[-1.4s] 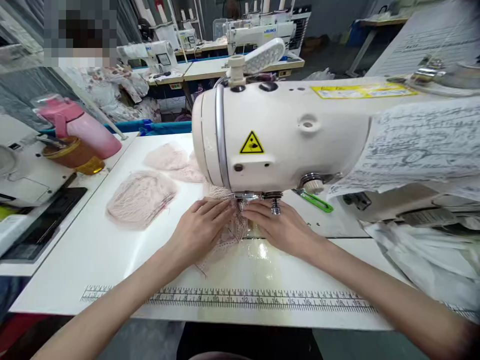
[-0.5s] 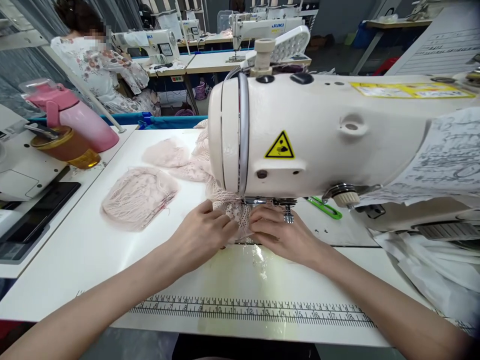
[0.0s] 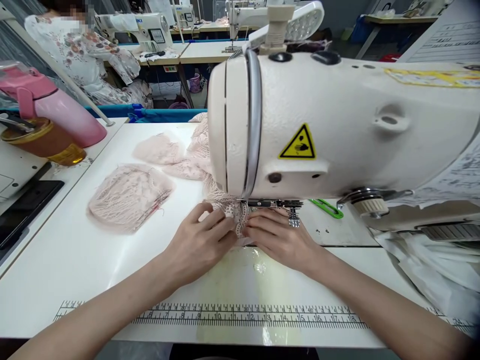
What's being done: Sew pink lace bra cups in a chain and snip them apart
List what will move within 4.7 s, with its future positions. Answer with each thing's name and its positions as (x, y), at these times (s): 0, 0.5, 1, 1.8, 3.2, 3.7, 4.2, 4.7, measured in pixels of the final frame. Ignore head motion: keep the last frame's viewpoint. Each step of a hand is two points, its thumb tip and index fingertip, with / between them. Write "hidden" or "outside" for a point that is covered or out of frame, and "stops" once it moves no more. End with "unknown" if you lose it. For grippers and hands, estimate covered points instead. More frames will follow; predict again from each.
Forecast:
pink lace bra cup: (227, 216) (218, 216) (219, 216) (217, 214) (217, 211) (217, 210) (217, 207) (216, 205)
left hand: (230, 226)/(230, 236) (231, 231)/(246, 216) (230, 230)/(246, 215) (217, 231)/(243, 211) (237, 230)/(245, 211) (226, 229)/(240, 215) (225, 230)/(239, 213) (231, 230)/(238, 212)
right hand: (255, 230)/(246, 235) (261, 226)/(249, 235) (265, 223)/(253, 234) (258, 221)/(249, 234) unknown

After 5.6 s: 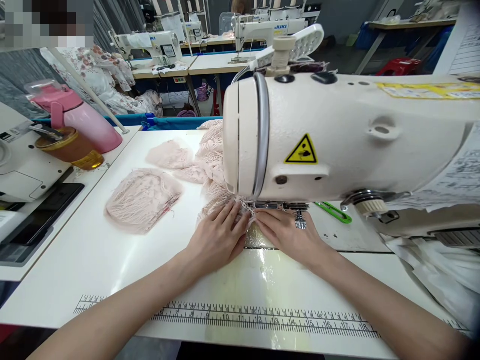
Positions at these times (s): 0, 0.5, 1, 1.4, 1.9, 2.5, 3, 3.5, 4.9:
left hand: (247, 234)/(250, 214) (241, 230)/(251, 221) (235, 225)/(244, 218) (235, 233)/(232, 237) (243, 244)/(241, 249) (244, 249)/(248, 233) (242, 252)/(253, 221) (235, 244)/(251, 221) (237, 240)/(254, 217)
right hand: (267, 221)/(254, 219) (266, 221)/(254, 217) (261, 222)/(254, 220) (258, 232)/(247, 227) (256, 246)/(255, 250) (256, 250)/(253, 255) (254, 247)/(251, 252) (249, 250)/(248, 255) (266, 230)/(259, 235)

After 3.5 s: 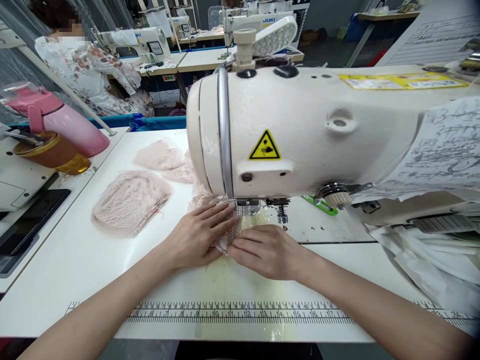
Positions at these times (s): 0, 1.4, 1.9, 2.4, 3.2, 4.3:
pink lace bra cup: (215, 212) (220, 210) (218, 208) (214, 205) (212, 200) (212, 199)
left hand: (224, 242)/(239, 218) (227, 237)/(242, 214) (230, 234)/(242, 212) (227, 228)/(232, 225) (225, 224)/(233, 215) (231, 229)/(241, 217)
right hand: (235, 247)/(235, 251) (253, 227)/(247, 231) (260, 220)/(247, 225) unknown

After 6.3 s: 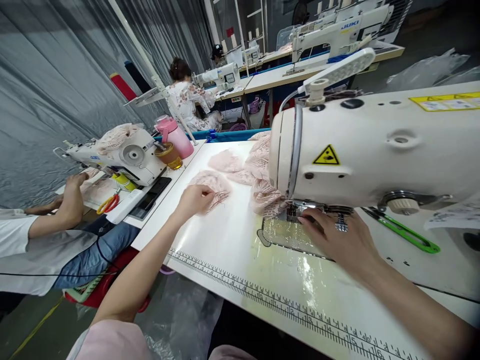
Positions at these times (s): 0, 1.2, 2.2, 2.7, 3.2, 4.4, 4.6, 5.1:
pink lace bra cup: (209, 189) (213, 228) (279, 252) (274, 247) (275, 246) (278, 228) (277, 228) (278, 222)
left hand: (212, 194)/(212, 199) (226, 201)/(222, 208) (293, 246)/(303, 226) (288, 240)/(298, 223) (288, 240)/(299, 222) (259, 253)/(261, 252) (271, 254)/(275, 247) (283, 236)/(282, 245)
right hand: (306, 217)/(304, 214) (312, 213)/(308, 214) (312, 226)/(293, 215) (308, 226)/(291, 212) (314, 228)/(295, 214) (312, 248)/(302, 246) (313, 242)/(304, 246) (298, 242)/(295, 236)

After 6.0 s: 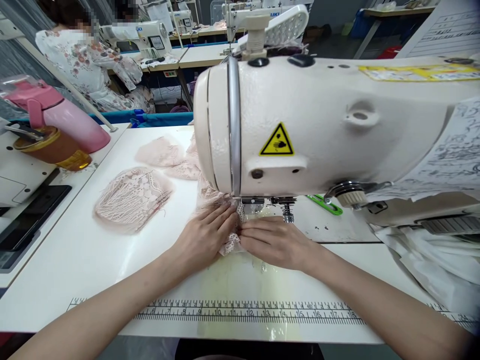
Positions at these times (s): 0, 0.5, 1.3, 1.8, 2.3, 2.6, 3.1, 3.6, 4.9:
left hand: (227, 234)/(239, 215) (234, 237)/(245, 216) (228, 232)/(242, 221) (225, 230)/(238, 215) (232, 236)/(239, 212) (235, 236)/(240, 212) (234, 233)/(242, 209) (226, 231)/(240, 217) (218, 228)/(237, 215)
right hand: (247, 238)/(241, 242) (251, 233)/(246, 234) (249, 232)/(243, 234) (245, 229)/(238, 231) (248, 225)/(242, 226) (252, 221)/(245, 218) (257, 217)/(246, 214) (255, 218)/(244, 217) (247, 226)/(237, 233)

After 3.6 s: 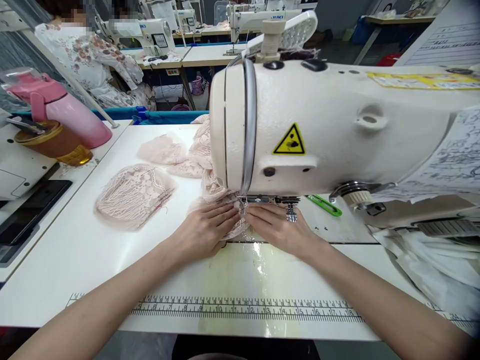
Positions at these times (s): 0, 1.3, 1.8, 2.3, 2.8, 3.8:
left hand: (228, 229)/(243, 216) (220, 226)/(240, 214) (223, 226)/(240, 211) (234, 231)/(243, 212) (241, 230)/(247, 212) (228, 224)/(240, 212)
right hand: (257, 217)/(246, 216) (249, 225)/(239, 232) (249, 224)/(242, 229) (255, 220)/(249, 223) (265, 214)/(249, 215) (257, 216)/(244, 218)

